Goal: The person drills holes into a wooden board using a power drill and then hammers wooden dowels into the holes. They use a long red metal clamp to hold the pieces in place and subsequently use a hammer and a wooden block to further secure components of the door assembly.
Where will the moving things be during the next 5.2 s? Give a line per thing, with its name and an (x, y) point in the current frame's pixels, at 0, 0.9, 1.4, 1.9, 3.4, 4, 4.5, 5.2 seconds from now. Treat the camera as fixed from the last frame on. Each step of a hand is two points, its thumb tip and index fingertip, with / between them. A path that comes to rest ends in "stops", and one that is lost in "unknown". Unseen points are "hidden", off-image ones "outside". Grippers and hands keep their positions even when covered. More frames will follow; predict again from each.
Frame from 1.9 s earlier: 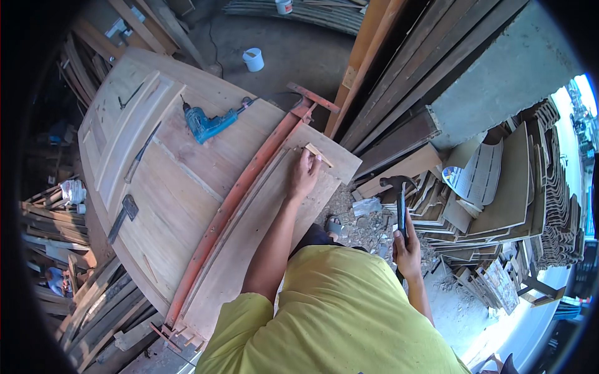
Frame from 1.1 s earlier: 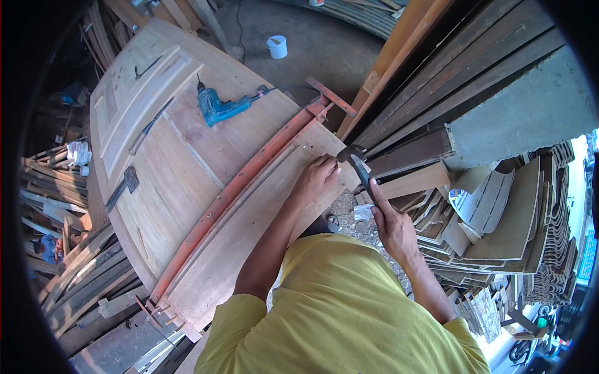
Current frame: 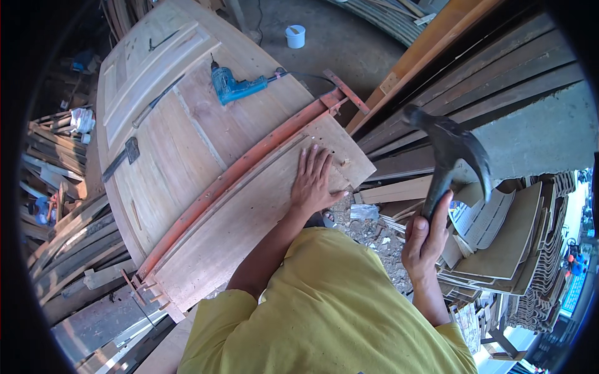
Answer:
black claw hammer: (444, 178) (428, 172) (374, 187) (372, 198) (344, 146) (360, 132) (414, 117) (325, 162)
wooden dowel: (136, 217) (136, 217) (141, 208) (189, 152) (316, 132) stops
left hand: (345, 192)/(330, 154) (326, 186)/(315, 158) (144, 217)/(137, 216) (196, 157)/(195, 153) (313, 140)/(313, 133) (281, 166)/(278, 156) (279, 168)/(278, 159) (257, 192)/(257, 182)
right hand: (415, 222)/(442, 193) (411, 212)/(435, 183) (375, 215)/(395, 189) (370, 225)/(385, 200) (351, 179)/(357, 150) (364, 171)/(378, 137) (389, 177)/(427, 147) (335, 187)/(342, 161)

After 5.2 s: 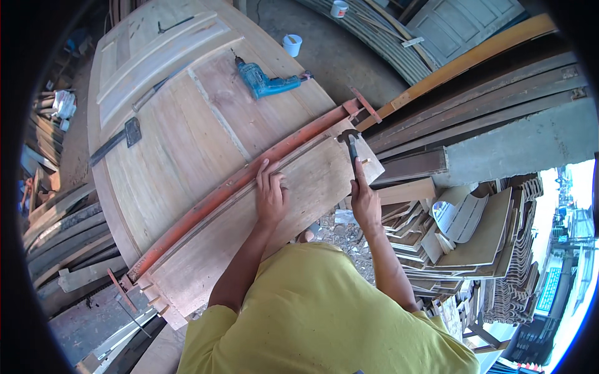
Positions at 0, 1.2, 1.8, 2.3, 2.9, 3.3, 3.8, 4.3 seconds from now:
black claw hammer: (354, 159) (303, 202) (303, 202) (303, 202) (303, 202) (303, 202) hidden hidden
wooden-handled chisel: (155, 89) (155, 89) (155, 89) (155, 89) (155, 89) (155, 89) (169, 93) (150, 68)
left hand: (279, 186)/(281, 176) (233, 239)/(230, 228) (221, 280)/(212, 277) (202, 323)/(195, 324) (170, 320)/(166, 317) (165, 295)/(146, 289) (165, 295)/(159, 292) (160, 293)/(151, 288)
right hand: (357, 181)/(366, 159) (354, 174)/(336, 168) (340, 164)/(326, 162) (344, 187)/(333, 197) (318, 217)/(327, 206) (187, 166)/(180, 150) (162, 107)/(156, 95) (155, 61)/(172, 42)

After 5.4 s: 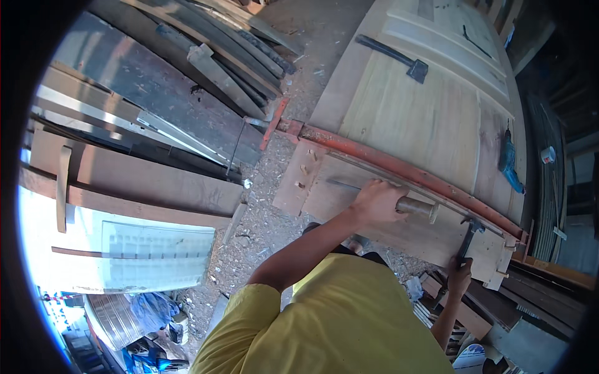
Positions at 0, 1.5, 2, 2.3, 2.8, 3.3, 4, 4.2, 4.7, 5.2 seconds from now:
black claw hammer: (465, 246) (433, 206) (395, 185) (353, 179) (346, 191) (420, 261) (450, 250) (463, 244) (464, 244) (462, 234)
wooden-handled chisel: (388, 198) (375, 160) (335, 208) (281, 240) (295, 225) (366, 187) (367, 177) stops
left hand: (402, 215)/(398, 198) (394, 172)/(390, 159) (355, 213)/(339, 209) (299, 231)/(283, 233) (317, 236)/(309, 222) (386, 204)/(384, 183) (383, 189)/(381, 171) stops
right hand: (452, 261)/(463, 261) (437, 194)/(442, 176) (395, 167)/(394, 152) (349, 159)/(333, 145) (339, 180)/(337, 162) (420, 253)/(431, 238) (453, 242)/(466, 226) (466, 239)/(480, 223) (466, 239)/(482, 225) (442, 227)/(472, 208)

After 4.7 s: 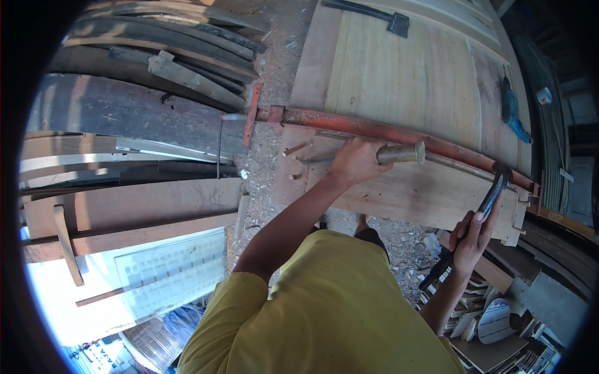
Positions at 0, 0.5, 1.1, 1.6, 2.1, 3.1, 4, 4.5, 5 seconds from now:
black claw hammer: (479, 215) (476, 203) (473, 199) (480, 183) (458, 146) (427, 179) (429, 256) (403, 247) (383, 245)
wooden-handled chisel: (369, 156) (366, 153) (381, 160) (358, 134) (356, 126) (360, 142) (370, 181) (369, 179) (327, 171)
left hand: (389, 166)/(383, 144) (387, 162)/(382, 143) (398, 168)/(393, 148) (383, 134)/(373, 120) (378, 124)/(367, 115) (384, 146)/(378, 129) (390, 197)/(387, 174) (388, 193)/(386, 170) (353, 189)/(351, 168)
right hand: (482, 212)/(496, 192) (454, 199)/(484, 174) (463, 193)/(491, 173) (473, 173)/(496, 153) (445, 139)/(459, 109) (429, 178)/(447, 141) (418, 250)/(451, 232) (412, 243)/(446, 227) (382, 247)/(401, 219)

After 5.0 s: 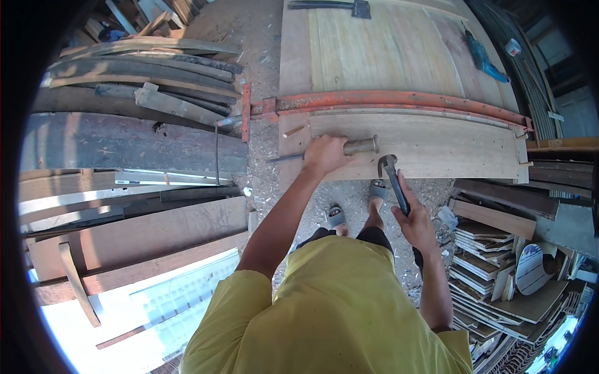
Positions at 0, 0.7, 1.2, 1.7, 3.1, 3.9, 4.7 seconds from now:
black claw hammer: (403, 204) (468, 256) (494, 271) (503, 282) (517, 282) (525, 275) (511, 252)
wooden-handled chisel: (329, 150) (421, 200) (517, 226) (525, 209) (520, 208) (524, 208) (519, 192)
left hand: (359, 160)/(352, 142) (432, 222)/(433, 206) (515, 241)/(519, 232) (524, 226)/(526, 218) (519, 224)/(522, 218) (525, 223)/(527, 217) (520, 212)/(521, 205)
right hand: (402, 207)/(413, 173) (464, 249)/(492, 234) (493, 265)/(510, 264) (505, 274)/(516, 279) (521, 276)/(527, 292) (526, 269)/(533, 284) (509, 251)/(525, 248)

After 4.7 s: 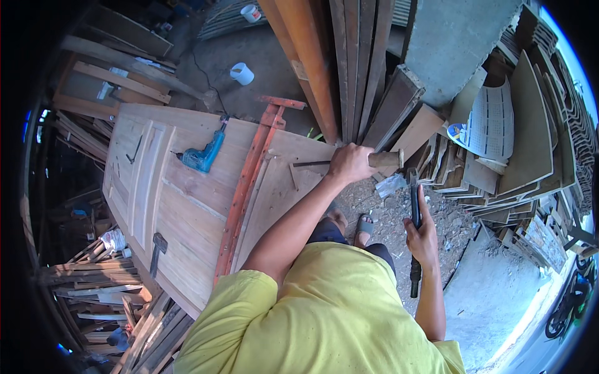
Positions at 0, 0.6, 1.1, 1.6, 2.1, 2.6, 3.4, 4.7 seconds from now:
black claw hammer: (416, 223) (440, 206) (455, 208) (442, 209) (406, 188) (394, 190) (285, 222) (240, 361)
wooden-handled chisel: (354, 162) (340, 149) (340, 148) (342, 144) (344, 140) (340, 142) (223, 315) (238, 356)
left hand: (381, 169)/(374, 159) (361, 151)/(354, 145) (363, 152)/(354, 146) (363, 148)/(356, 141) (365, 146)/(359, 135) (363, 144)/(357, 134) (226, 296)/(223, 305) (244, 367)/(229, 367)
right hand: (413, 223)/(429, 188) (430, 198)/(456, 171) (448, 196)/(479, 175) (438, 192)/(475, 178) (416, 186)/(452, 168) (389, 191)/(405, 151) (293, 221)/(281, 213) (227, 355)/(226, 347)

